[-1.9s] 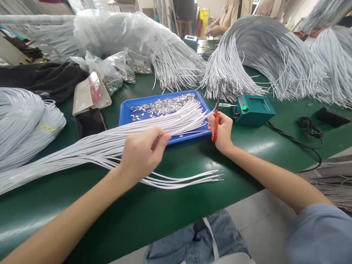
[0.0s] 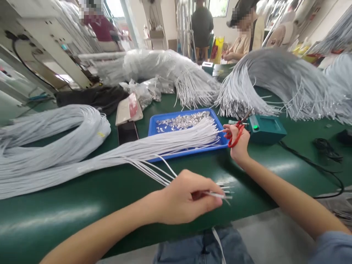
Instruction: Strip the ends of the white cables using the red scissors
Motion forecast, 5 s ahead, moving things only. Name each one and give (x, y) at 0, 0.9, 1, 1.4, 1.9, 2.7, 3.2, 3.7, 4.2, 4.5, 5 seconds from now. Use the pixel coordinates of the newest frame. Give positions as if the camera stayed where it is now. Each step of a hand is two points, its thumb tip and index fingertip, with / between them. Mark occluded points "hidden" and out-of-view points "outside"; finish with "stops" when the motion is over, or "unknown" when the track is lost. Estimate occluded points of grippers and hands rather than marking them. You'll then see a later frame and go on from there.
red scissors: (238, 131) (222, 109) (220, 111) (218, 113) (198, 127) (201, 133) (225, 110) (224, 118) (228, 110) (218, 126) (224, 119)
white cable: (165, 164) (143, 118) (146, 120) (154, 124) (130, 122) (138, 125) (138, 127) (154, 129) (154, 133) (150, 135) (144, 134)
left hand: (219, 204)/(225, 205) (195, 129)/(199, 132) (195, 130)/(198, 134) (189, 125)/(192, 128) (177, 119)/(185, 122) (178, 126)/(189, 129) (190, 129)/(196, 132) (197, 132)/(201, 135) (200, 129)/(195, 134) (195, 128)/(193, 132) (196, 128)/(196, 136)
right hand: (230, 127)/(228, 130) (196, 117)/(208, 119) (195, 118)/(208, 120) (198, 119)/(204, 122) (188, 134)/(199, 130) (191, 142)/(201, 137) (201, 116)/(208, 116) (199, 128)/(207, 123) (203, 115)/(209, 119) (197, 126)/(209, 127) (199, 125)/(207, 125)

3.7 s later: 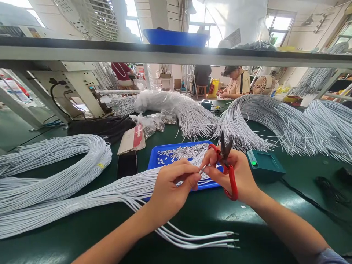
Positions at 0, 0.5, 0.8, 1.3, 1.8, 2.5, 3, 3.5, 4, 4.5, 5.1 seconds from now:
red scissors: (226, 163) (229, 157) (221, 170) (226, 164) (213, 145) (216, 139) (216, 138) (235, 130) (226, 135) (227, 137) (228, 138)
white cable: (168, 191) (166, 187) (165, 189) (164, 189) (164, 205) (178, 211) stops
white cable: hidden hidden hidden hidden hidden hidden hidden (185, 176) (165, 180) (163, 177) (158, 170)
left hand: (201, 174)/(204, 178) (203, 171)/(199, 175) (199, 168)/(197, 173) (200, 171)/(200, 177) (239, 245)/(237, 249) (185, 166)/(184, 171) (187, 171)/(185, 175) (202, 172)/(203, 175) (175, 185)/(173, 180) (165, 178)/(168, 178) (163, 168)/(165, 169)
right hand: (203, 170)/(211, 167) (206, 159)/(212, 163) (201, 169)/(212, 170) (203, 168)/(211, 169) (210, 144)/(212, 145) (212, 137)/(215, 140) (210, 137)/(214, 140) (222, 128)/(225, 132) (214, 136)/(218, 138) (213, 137)/(217, 140) (212, 140)/(216, 143)

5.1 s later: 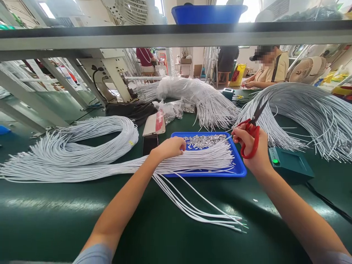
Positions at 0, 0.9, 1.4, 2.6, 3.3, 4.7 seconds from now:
red scissors: (251, 131) (256, 130) (256, 130) (272, 127) (252, 141) (254, 156)
white cable: (176, 153) (175, 154) (186, 151) (188, 157) (184, 166) (185, 167)
left hand: (180, 152)/(182, 153) (177, 155)/(179, 157) (194, 149)/(193, 151) (198, 155)/(200, 159) (219, 157)/(221, 155) (222, 157)/(221, 160)
right hand: (233, 131)/(237, 134) (237, 131)/(241, 136) (236, 130)/(240, 133) (250, 124)/(255, 129) (231, 139)/(231, 144) (231, 150)/(235, 154)

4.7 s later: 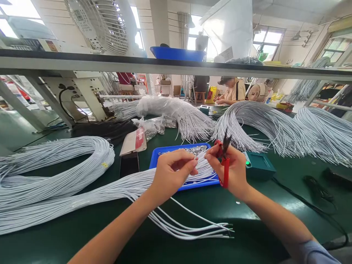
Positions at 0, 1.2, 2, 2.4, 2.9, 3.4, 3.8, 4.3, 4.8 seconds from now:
red scissors: (225, 158) (204, 163) (229, 151) (229, 160) (232, 160) (229, 158) (229, 157) (226, 152) (231, 151)
white cable: (168, 177) (165, 179) (166, 177) (173, 184) (179, 190) (177, 185) (177, 185) (178, 186) (175, 184)
left hand: (200, 163)/(200, 166) (191, 158)/(197, 161) (195, 160)/(198, 164) (203, 167)/(205, 174) (209, 170)/(207, 180) (209, 169)/(208, 174) (206, 170)/(208, 172) (206, 169)/(208, 171) (200, 164)/(202, 169)
right hand: (207, 155)/(211, 159) (197, 168)/(208, 165) (211, 152)/(220, 154) (206, 168)/(219, 165) (207, 166)/(221, 166) (204, 167)/(219, 163) (208, 165)/(220, 164) (206, 164)/(215, 160) (210, 157)/(218, 159)

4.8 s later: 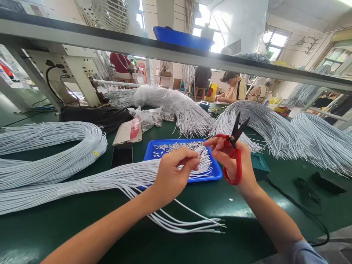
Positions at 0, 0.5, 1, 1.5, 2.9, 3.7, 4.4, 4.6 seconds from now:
red scissors: (233, 147) (228, 152) (210, 141) (211, 140) (222, 139) (228, 157) stops
white cable: (171, 177) (172, 181) (163, 194) (167, 193) hidden (179, 196) stops
white cable: hidden hidden hidden hidden (160, 183) (170, 177) (172, 180) (173, 180)
left hand: (199, 159)/(201, 165) (200, 162)/(204, 170) (223, 210)/(225, 213) (224, 228)/(224, 227) (222, 203)/(220, 215) (204, 162)/(204, 165) (202, 162)/(202, 170) (203, 162)/(202, 172)
right hand: (210, 153)/(218, 155) (205, 159)/(216, 159) (203, 139)/(204, 140) (207, 139)/(208, 140) (206, 138)/(211, 142) (206, 155)/(214, 156) (204, 158)/(211, 158) (203, 161)/(211, 159)

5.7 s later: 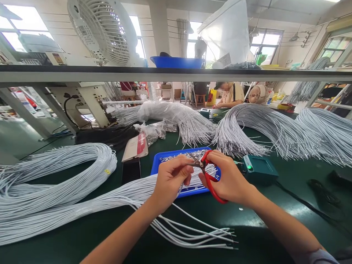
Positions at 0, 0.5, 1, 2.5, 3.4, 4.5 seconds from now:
red scissors: (205, 170) (206, 174) (224, 160) (224, 173) (223, 167) (212, 152)
white cable: (169, 189) (166, 191) (167, 188) (174, 194) (175, 194) (176, 206)
left hand: (196, 166)/(197, 171) (192, 171)/(199, 176) (192, 167)/(194, 170) (199, 171)/(199, 173) (200, 173)/(202, 174) (236, 258)/(233, 256)
right hand: (202, 176)/(207, 173) (203, 181)/(207, 177) (207, 160)/(211, 161) (207, 171)/(214, 175) (204, 169)/(209, 169) (209, 149)/(210, 150)

